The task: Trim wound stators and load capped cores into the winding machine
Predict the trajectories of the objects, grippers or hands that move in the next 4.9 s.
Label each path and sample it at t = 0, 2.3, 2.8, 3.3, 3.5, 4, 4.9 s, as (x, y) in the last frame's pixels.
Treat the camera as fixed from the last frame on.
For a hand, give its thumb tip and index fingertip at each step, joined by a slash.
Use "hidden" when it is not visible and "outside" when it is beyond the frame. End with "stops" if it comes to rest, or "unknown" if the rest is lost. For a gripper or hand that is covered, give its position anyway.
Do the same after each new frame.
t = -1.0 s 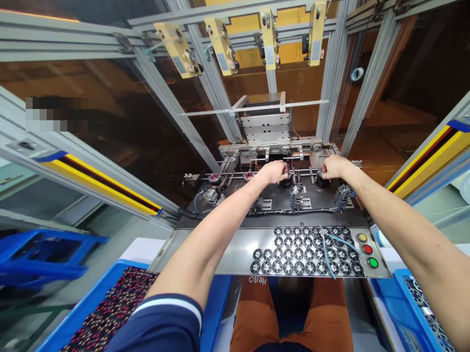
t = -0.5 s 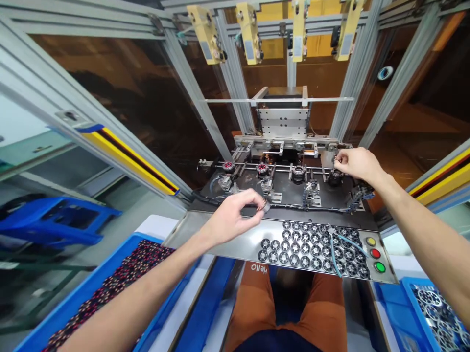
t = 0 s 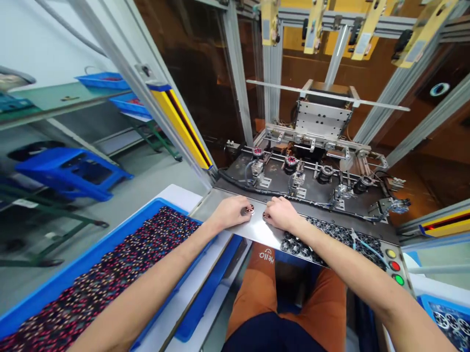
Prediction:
wound stator with red wire: (291, 161) (295, 156) (330, 233) (320, 235) (316, 235) (268, 233) hidden
wound stator with red wire: (258, 153) (261, 153) (261, 153) (260, 152) (261, 152) (252, 139) (241, 216)
left hand: (250, 216)/(250, 215) (260, 153)/(259, 150) unknown
right hand: (262, 222)/(267, 217) (298, 162)/(301, 163) (334, 241)/(335, 241) (325, 245)/(326, 245) (321, 243)/(323, 244) (272, 239)/(272, 238) (298, 235)/(297, 237)

